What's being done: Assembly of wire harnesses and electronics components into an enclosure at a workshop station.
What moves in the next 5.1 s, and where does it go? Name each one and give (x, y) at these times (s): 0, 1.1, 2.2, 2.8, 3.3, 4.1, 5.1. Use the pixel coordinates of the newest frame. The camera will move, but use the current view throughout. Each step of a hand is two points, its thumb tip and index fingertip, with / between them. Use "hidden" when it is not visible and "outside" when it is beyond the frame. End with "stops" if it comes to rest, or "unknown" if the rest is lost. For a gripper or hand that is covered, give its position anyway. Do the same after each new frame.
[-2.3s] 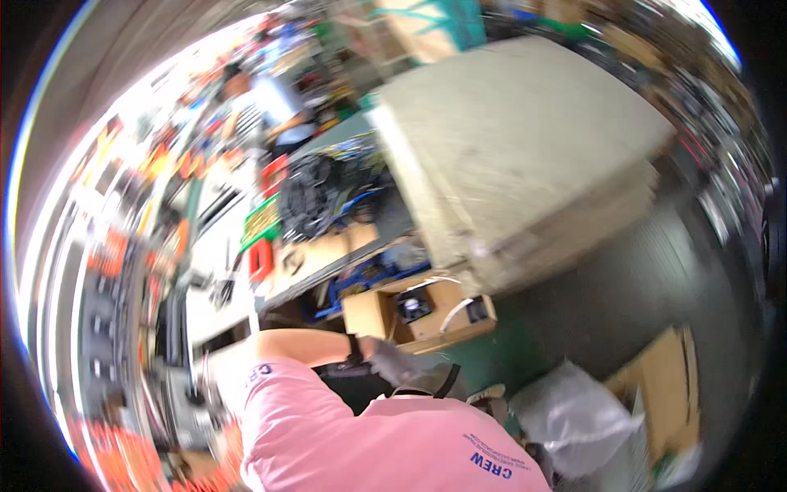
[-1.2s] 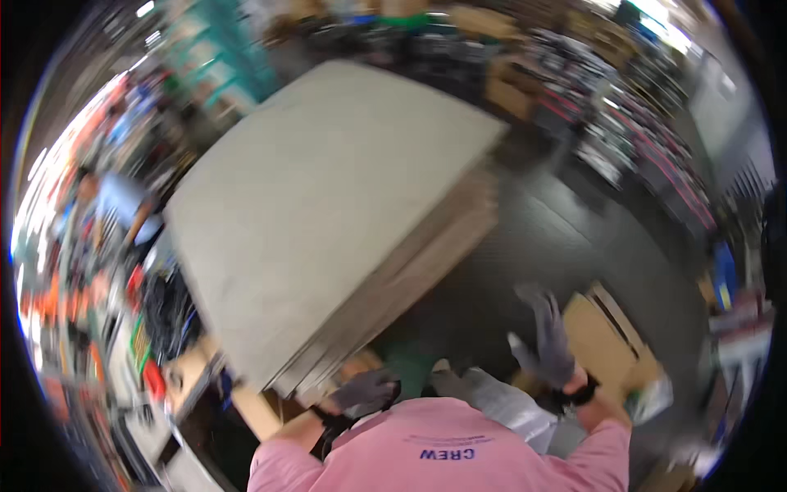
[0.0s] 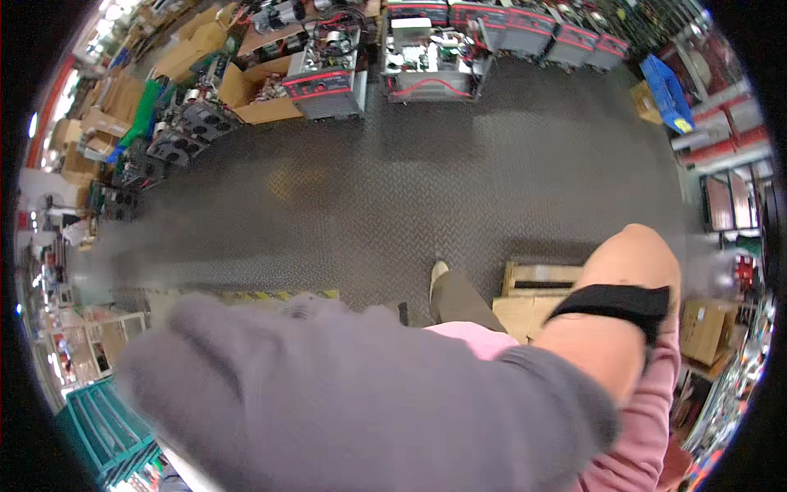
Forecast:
left hand: (369, 313)/(370, 318) (331, 163)/(336, 167) (223, 100)/(224, 99) (264, 110)/(264, 100) (265, 117)/(262, 117) (267, 107)/(269, 107) (274, 103)/(280, 105)
right hand: (373, 436)/(306, 366) (466, 102)/(469, 104) (282, 80)/(288, 82) (284, 92)/(290, 88) (313, 106)/(318, 103) (266, 91)/(275, 94) (264, 104)/(268, 103)

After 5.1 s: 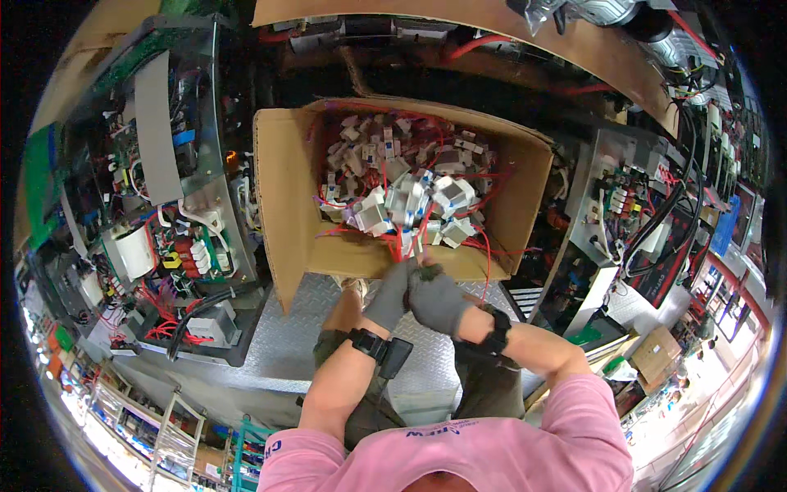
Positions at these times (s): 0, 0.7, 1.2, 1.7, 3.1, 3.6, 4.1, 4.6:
bunch of white circuit breakers with red wires: (408, 214) (380, 205) (379, 205) (380, 202) (387, 209) (395, 204) (358, 202) (363, 206)
left hand: (416, 254)/(431, 259) (401, 232)/(408, 242) (397, 227)/(414, 229) (390, 229)/(399, 237) (405, 233)/(428, 245) (417, 236)/(419, 253) (367, 235)/(376, 247) (384, 231)/(396, 240)
right hand: (410, 290)/(414, 278) (401, 103)/(403, 93) (435, 188)/(437, 184) (468, 204)/(475, 188) (480, 258)/(484, 263) (457, 271)/(462, 251) (445, 243)/(449, 237) (448, 243)/(460, 233)

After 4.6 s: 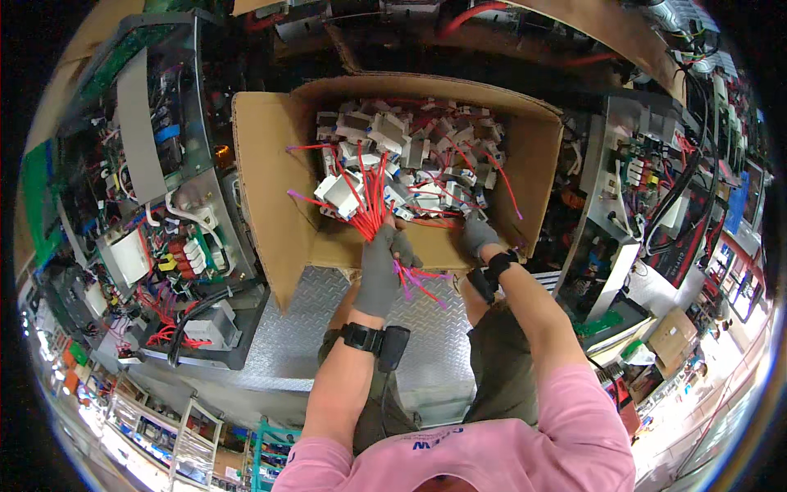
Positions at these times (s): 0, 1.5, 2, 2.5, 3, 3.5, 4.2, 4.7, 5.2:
bunch of white circuit breakers with red wires: (364, 193) (368, 165) (357, 173) (356, 174) (352, 180) (386, 192) (429, 189) (415, 195) (427, 189)
left hand: (388, 219)/(402, 228) (341, 199)/(360, 211) (342, 202)/(363, 206) (350, 201)/(368, 206) (351, 204)/(372, 202) (418, 231)/(428, 244) (457, 226)/(468, 223) (459, 229)/(465, 233) (457, 219)/(469, 227)
right hand: (459, 230)/(471, 218) (437, 178)/(439, 194) (418, 192)/(409, 207) (424, 195)/(427, 191) (405, 180)/(398, 185) (488, 186)/(474, 191) (467, 245)/(475, 234) (447, 191)/(457, 181) (465, 254)/(454, 240)

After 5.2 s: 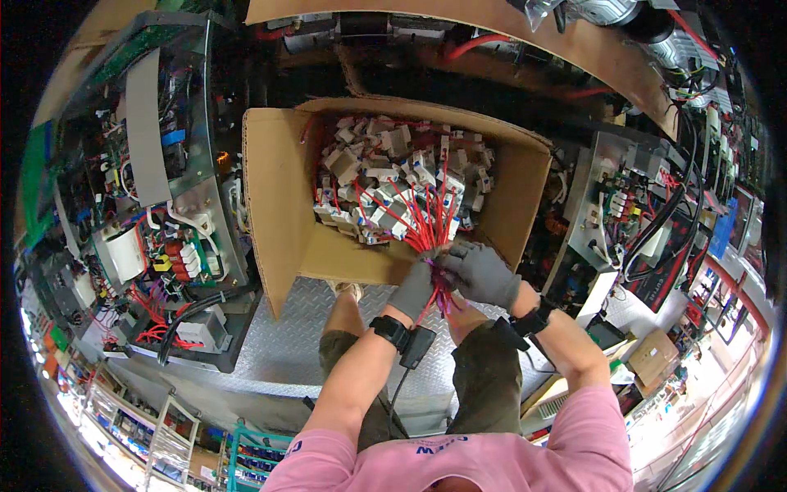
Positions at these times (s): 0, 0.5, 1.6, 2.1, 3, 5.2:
bunch of white circuit breakers with red wires: (413, 212) (451, 253) (432, 240) (436, 228) (469, 223) (433, 220)
left hand: (440, 241)/(451, 249) (503, 322)/(495, 336) (474, 292)/(474, 301) (471, 275)/(487, 274) (479, 307)/(484, 307) (453, 260)/(467, 261)
right hand: (446, 275)/(436, 262) (435, 152)/(434, 144) (446, 221)/(457, 217) (478, 309)/(488, 288) (340, 164)/(339, 165) (491, 246)/(484, 252)

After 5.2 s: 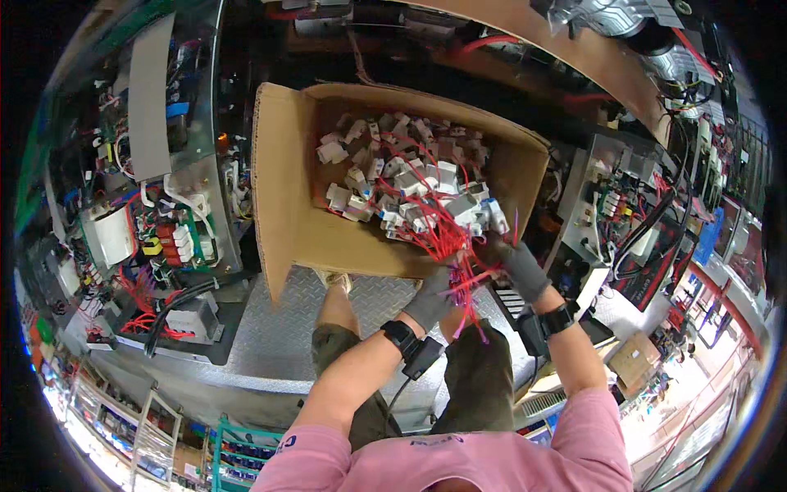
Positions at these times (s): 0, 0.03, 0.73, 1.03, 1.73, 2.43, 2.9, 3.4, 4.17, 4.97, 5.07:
bunch of white circuit breakers with red wires: (433, 212) (434, 210) (440, 219) (431, 220) (438, 217) (435, 213) (481, 293) (417, 394) (373, 313) (372, 295) (368, 296)
bunch of white circuit breakers with red wires: hidden hidden hidden hidden hidden hidden hidden hidden (382, 161) (403, 148) (400, 150)
left hand: (451, 253)/(465, 255) (459, 250)/(470, 252) (474, 268)/(479, 271) (473, 271)/(472, 277) (481, 261)/(485, 267) (440, 245)/(451, 255) (456, 365)/(453, 387) (398, 489)/outside (405, 367)/(408, 372) (404, 333)/(409, 338) (401, 333)/(406, 337)
right hand: (490, 240)/(482, 245) (493, 245)/(484, 250) (466, 324)/(480, 302) (466, 196)/(470, 187) (438, 158)/(442, 156) (477, 332)/(477, 300) (478, 361)/(471, 354) (486, 333)/(481, 323) (442, 247)/(442, 238) (397, 157)/(387, 158) (387, 152)/(380, 150)

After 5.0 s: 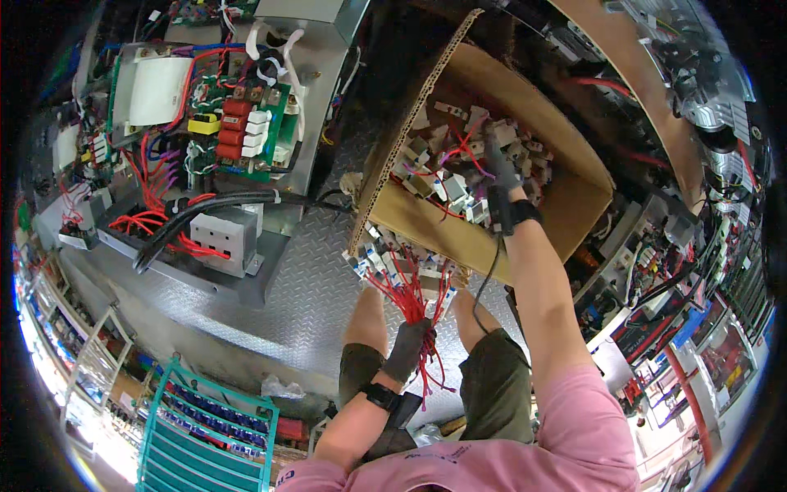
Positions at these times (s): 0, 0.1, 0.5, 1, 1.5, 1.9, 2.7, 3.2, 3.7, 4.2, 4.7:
bunch of white circuit breakers with red wires: (406, 273) (402, 272) (408, 271) (404, 271) (404, 271) (403, 275) (400, 281) (402, 277) (407, 273) (388, 299) (351, 304)
bunch of white circuit breakers with red wires: (465, 143) (461, 143) (474, 181) (545, 184) (480, 168) (582, 198) (497, 185) (488, 182) (490, 172) (498, 197) (560, 243)
left hand: (428, 321)/(431, 326) (426, 319)/(429, 325) (428, 313)/(432, 321) (424, 314)/(430, 322) (429, 315)/(431, 321) (424, 313)/(429, 319) (422, 316)/(425, 325) (424, 313)/(426, 320) (417, 303)/(423, 311) (386, 321)/(394, 327) (342, 341)/(348, 348)
right hand: (483, 146)/(470, 144) (476, 139)/(466, 134) (479, 177)/(472, 172) (522, 219)/(515, 230) (456, 184)/(456, 185) (586, 241)/(577, 228) (487, 202)/(493, 202) (481, 200)/(485, 198) (498, 187)/(499, 192) (572, 276)/(555, 281) (621, 372)/(600, 376)

